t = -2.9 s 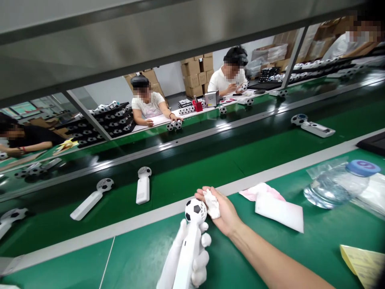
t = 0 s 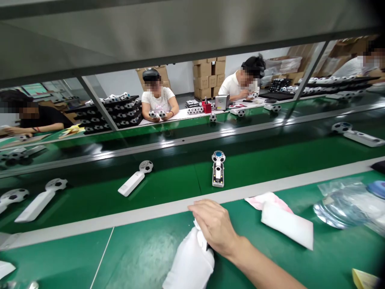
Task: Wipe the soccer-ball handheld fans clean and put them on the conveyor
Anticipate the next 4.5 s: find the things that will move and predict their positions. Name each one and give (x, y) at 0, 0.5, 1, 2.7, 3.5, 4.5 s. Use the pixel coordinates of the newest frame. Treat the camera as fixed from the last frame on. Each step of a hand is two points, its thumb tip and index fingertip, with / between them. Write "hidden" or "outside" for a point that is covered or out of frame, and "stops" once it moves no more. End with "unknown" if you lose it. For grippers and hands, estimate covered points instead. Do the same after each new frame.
white wiping cloth: (197, 226) (210, 204) (207, 204) (222, 203) (199, 216) (210, 198)
soccer-ball handheld fan: hidden (216, 239) (210, 238) (258, 159) stops
soccer-ball handheld fan: (135, 178) (135, 178) (135, 178) (189, 203) (215, 235) (217, 229)
right hand: (198, 216)/(187, 210) (203, 199)/(198, 197) (205, 195)/(197, 192) (216, 191)/(214, 185) (195, 205)/(189, 209) (202, 196)/(195, 193)

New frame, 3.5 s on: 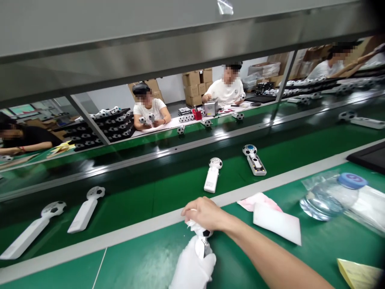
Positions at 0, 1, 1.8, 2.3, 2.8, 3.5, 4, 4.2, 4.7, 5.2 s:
white wiping cloth: (194, 225) (203, 206) (213, 210) (211, 211) (212, 210) (190, 237) (196, 215) (204, 207) (201, 209) (212, 207)
soccer-ball handheld fan: (203, 243) (204, 236) (192, 225) (228, 161) stops
soccer-ball handheld fan: (86, 210) (86, 210) (86, 210) (86, 210) (143, 209) (194, 247) (201, 239) (203, 240) (199, 244) (201, 235)
left hand: (213, 249)/(213, 243) (192, 236)/(205, 248) (199, 218)/(201, 224) (157, 185)/(151, 177) (156, 200)/(159, 203) (204, 245)/(208, 243) (208, 250)/(209, 247) (204, 242)/(211, 245) (195, 238)/(207, 247) (191, 227)/(208, 238)
right hand: (189, 214)/(183, 219) (194, 204)/(188, 202) (206, 193)/(204, 191) (205, 195)/(200, 195) (206, 193)/(201, 194) (190, 224)/(180, 221) (190, 213)/(186, 217) (194, 201)/(186, 202) (196, 201)/(188, 200) (206, 193)/(200, 190)

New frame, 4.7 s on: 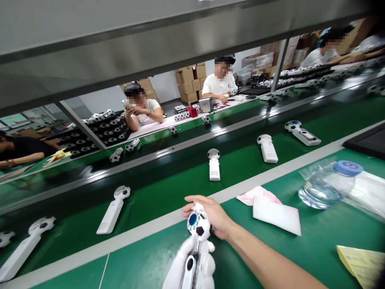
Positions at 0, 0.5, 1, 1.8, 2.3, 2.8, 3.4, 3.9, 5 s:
white wiping cloth: (199, 209) (210, 206) (214, 207) (215, 209) (214, 209) (180, 223) (196, 216) (206, 200) (212, 208)
soccer-ball handheld fan: (195, 247) (197, 239) (186, 231) (224, 164) stops
soccer-ball handheld fan: (113, 210) (113, 210) (113, 210) (140, 199) (172, 225) (188, 241) (195, 245) (205, 238) (190, 245)
left hand: (195, 238)/(207, 246) (190, 227)/(208, 237) (186, 208)/(202, 219) (152, 197)/(150, 196) (183, 229)/(182, 223) (196, 226)/(202, 231) (197, 232)/(208, 233) (201, 234)/(206, 237) (184, 219)/(206, 228)
right hand: (194, 201)/(186, 201) (204, 192)/(198, 189) (206, 198)/(204, 190) (205, 198)/(202, 191) (206, 195)/(204, 190) (179, 212)/(170, 213) (194, 203)/(184, 196) (200, 199)/(197, 195) (204, 195)/(203, 193)

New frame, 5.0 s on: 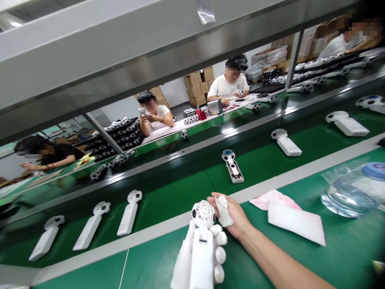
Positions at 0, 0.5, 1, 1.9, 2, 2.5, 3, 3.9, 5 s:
white wiping cloth: (224, 210) (228, 210) (227, 213) (225, 214) (226, 213) (227, 213) (227, 214) (227, 215) (198, 201)
soccer-ball handheld fan: (203, 243) (193, 241) (182, 204) (200, 180) stops
soccer-ball handheld fan: (129, 213) (129, 213) (129, 213) (156, 210) (163, 213) (168, 237) (164, 239) (173, 209) hidden
left hand: (197, 220)/(218, 229) (183, 216)/(205, 212) (189, 193)/(190, 193) (176, 208)/(175, 197) (185, 212)/(183, 202) (186, 216)/(192, 214) (166, 216)/(189, 211) (191, 205)/(185, 199) unknown
right hand: (215, 198)/(214, 195) (221, 199)/(217, 192) (219, 201)/(215, 196) (216, 202)/(213, 197) (216, 201)/(213, 197) (218, 201)/(213, 196) (217, 201)/(213, 197) (217, 203)/(213, 198) (192, 192)/(185, 184)

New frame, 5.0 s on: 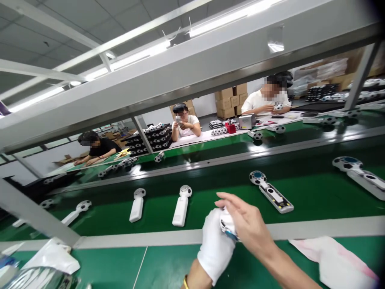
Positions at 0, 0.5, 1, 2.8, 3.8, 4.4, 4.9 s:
white wiping cloth: (227, 218) (258, 240) (254, 240) (232, 225) (248, 217) (253, 232) (255, 235)
soccer-ball handheld fan: hidden (220, 190) (360, 177) stops
soccer-ball handheld fan: (182, 206) (182, 206) hidden (232, 260) (245, 263) (223, 248) (222, 194)
right hand: (222, 207)/(215, 196) (248, 224)/(247, 213) (243, 222)/(239, 216) (231, 210)/(220, 202) (242, 206)/(233, 201) (245, 218)/(242, 210) (244, 219)/(241, 212)

